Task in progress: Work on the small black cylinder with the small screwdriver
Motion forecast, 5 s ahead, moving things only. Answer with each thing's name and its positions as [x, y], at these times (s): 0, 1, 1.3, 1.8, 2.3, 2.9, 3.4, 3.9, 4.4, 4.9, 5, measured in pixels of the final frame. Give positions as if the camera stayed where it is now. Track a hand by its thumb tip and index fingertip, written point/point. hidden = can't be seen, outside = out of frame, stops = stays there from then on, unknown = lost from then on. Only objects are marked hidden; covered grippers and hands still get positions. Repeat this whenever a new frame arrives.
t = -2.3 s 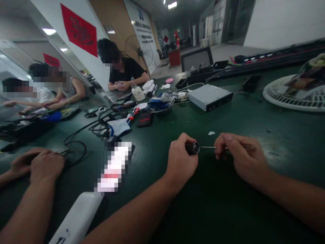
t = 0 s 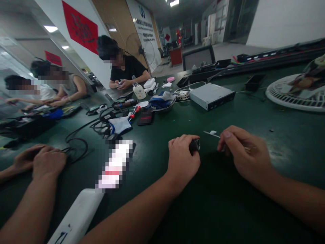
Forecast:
small black cylinder: [194, 145] [193, 142] [194, 140] [194, 140] [196, 146] [200, 150] [200, 149] [201, 149] [198, 147] stops
small amber-handled screwdriver: [229, 140] [217, 141] [216, 141] [217, 141] [224, 136] [222, 136] [224, 137] stops
left hand: [192, 150]/[201, 140] [193, 146]/[198, 137] [195, 145]/[198, 135] [195, 144]/[198, 135] [201, 149]/[201, 145] [204, 153]/[207, 147] [205, 152]/[207, 146] [205, 154]/[208, 146] [202, 150]/[204, 144] stops
right hand: [220, 132]/[220, 146] [207, 147]/[205, 147] [212, 150]/[209, 149] [212, 148]/[212, 149] [210, 141]/[220, 142] [207, 148]/[219, 144] [211, 150]/[220, 149] [211, 151]/[221, 150] [210, 150]/[220, 150] [209, 147]/[219, 148] [210, 147]/[219, 148]

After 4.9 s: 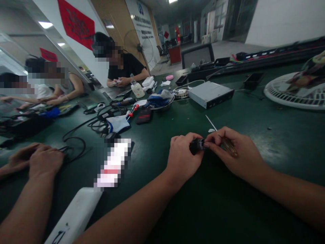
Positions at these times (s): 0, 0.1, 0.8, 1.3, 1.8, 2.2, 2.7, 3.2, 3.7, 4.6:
small black cylinder: [196, 146] [197, 147] [196, 145] [189, 143] [191, 144] stops
small amber-handled screwdriver: [221, 137] [222, 136] [226, 133] [225, 148] [223, 148] [226, 147] [225, 149] [229, 150] [229, 142] [225, 144]
left hand: [202, 148]/[202, 141] [203, 149]/[203, 142] [198, 147]/[200, 141] [192, 145]/[194, 139] [193, 147]/[196, 141] [194, 147]/[197, 141] stops
right hand: [208, 145]/[217, 146] [208, 145]/[218, 146] [217, 133]/[211, 134] [237, 134]/[214, 152] [228, 140]/[211, 154] [229, 136]/[212, 150] [229, 139]/[213, 154] [232, 135]/[218, 155] [232, 127]/[217, 147] [223, 129]/[213, 146]

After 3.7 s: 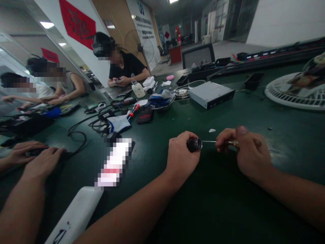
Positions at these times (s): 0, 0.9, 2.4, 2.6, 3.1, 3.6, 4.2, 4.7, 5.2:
small amber-handled screwdriver: [230, 142] [226, 144] [227, 145] [224, 145] [226, 148] [227, 143] [226, 149] [225, 146] [221, 146]
right hand: [233, 127]/[218, 147] [224, 129]/[214, 146] [226, 128]/[218, 149] [222, 132]/[213, 150] [221, 132]/[217, 154] [222, 129]/[217, 148] [218, 134]/[215, 154] [216, 134]/[213, 150] [211, 140]/[209, 153]

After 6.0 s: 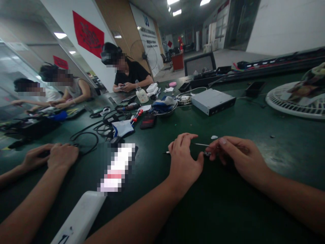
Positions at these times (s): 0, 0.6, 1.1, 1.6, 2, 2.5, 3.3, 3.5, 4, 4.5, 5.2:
small black cylinder: [192, 149] [192, 151] [193, 144] [198, 146] [203, 151] [202, 150] [205, 152] [206, 151] [194, 147] [195, 150] [196, 154]
small amber-handled screwdriver: [220, 148] [219, 145] [218, 146] [224, 140] [225, 141] [225, 141] [222, 141] [224, 141] [232, 153] [231, 157] [228, 158]
small metal insert: [207, 154] [208, 151] [206, 152] [207, 146] hidden hidden hidden hidden hidden hidden hidden
left hand: [200, 153]/[198, 138] [188, 156]/[195, 137] [189, 149]/[192, 138] [192, 149]/[201, 142] [196, 153]/[204, 148] [196, 154]/[204, 144] [204, 155]/[207, 156] [203, 154]/[205, 151] [201, 149]/[194, 145] [200, 150]/[195, 147] [200, 153]/[199, 152]
right hand: [217, 139]/[208, 149] [209, 150]/[207, 147] [210, 153]/[210, 152] [212, 149]/[217, 147] [212, 150]/[216, 146] [212, 150]/[218, 147] [209, 152]/[213, 148] [215, 144]/[212, 141] [237, 143]/[228, 154] [230, 142]/[225, 161] [224, 145]/[219, 161]

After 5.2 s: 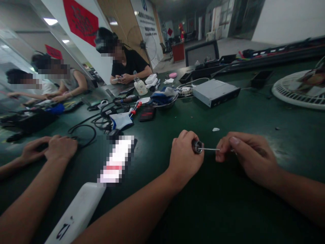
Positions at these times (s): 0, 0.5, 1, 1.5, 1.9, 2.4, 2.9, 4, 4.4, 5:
small amber-handled screwdriver: [230, 150] [237, 149] [232, 149] [228, 135] [227, 130] [219, 137] [222, 136] [223, 131] [236, 146] [232, 148]
small metal insert: hidden hidden hidden hidden [216, 142] [209, 141] [208, 142] hidden hidden hidden
left hand: [200, 145]/[199, 145] [206, 146]/[201, 147] [204, 146]/[200, 147] [195, 146]/[195, 134] [194, 146]/[195, 135] [199, 146]/[200, 139] [203, 145]/[204, 138] [199, 145]/[199, 137] [198, 143]/[192, 139] [200, 144]/[193, 139]
right hand: [227, 137]/[221, 154] [231, 131]/[226, 153] [228, 134]/[223, 154] [221, 129]/[219, 137] [218, 130]/[213, 134] [214, 146]/[206, 140] [214, 142]/[213, 141] [221, 130]/[212, 128] [238, 136]/[229, 150] [227, 140]/[223, 153]

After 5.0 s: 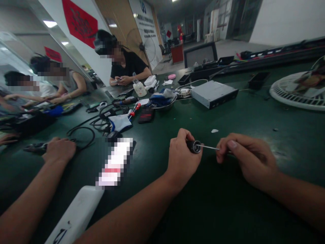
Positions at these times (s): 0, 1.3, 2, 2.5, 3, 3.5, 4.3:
small amber-handled screwdriver: [231, 150] [232, 156] [229, 154] [231, 156] [237, 154] [233, 153] [232, 153]
left hand: [199, 145]/[192, 141] [203, 148]/[195, 144] [203, 148]/[196, 144] [204, 148]/[196, 145] [205, 149]/[197, 145] [206, 150]/[199, 145] [203, 149]/[200, 147]
right hand: [226, 142]/[222, 155] [224, 142]/[223, 162] [224, 145]/[221, 162] [225, 142]/[223, 163] [229, 137]/[225, 159] [227, 138]/[222, 156] [227, 142]/[222, 159]

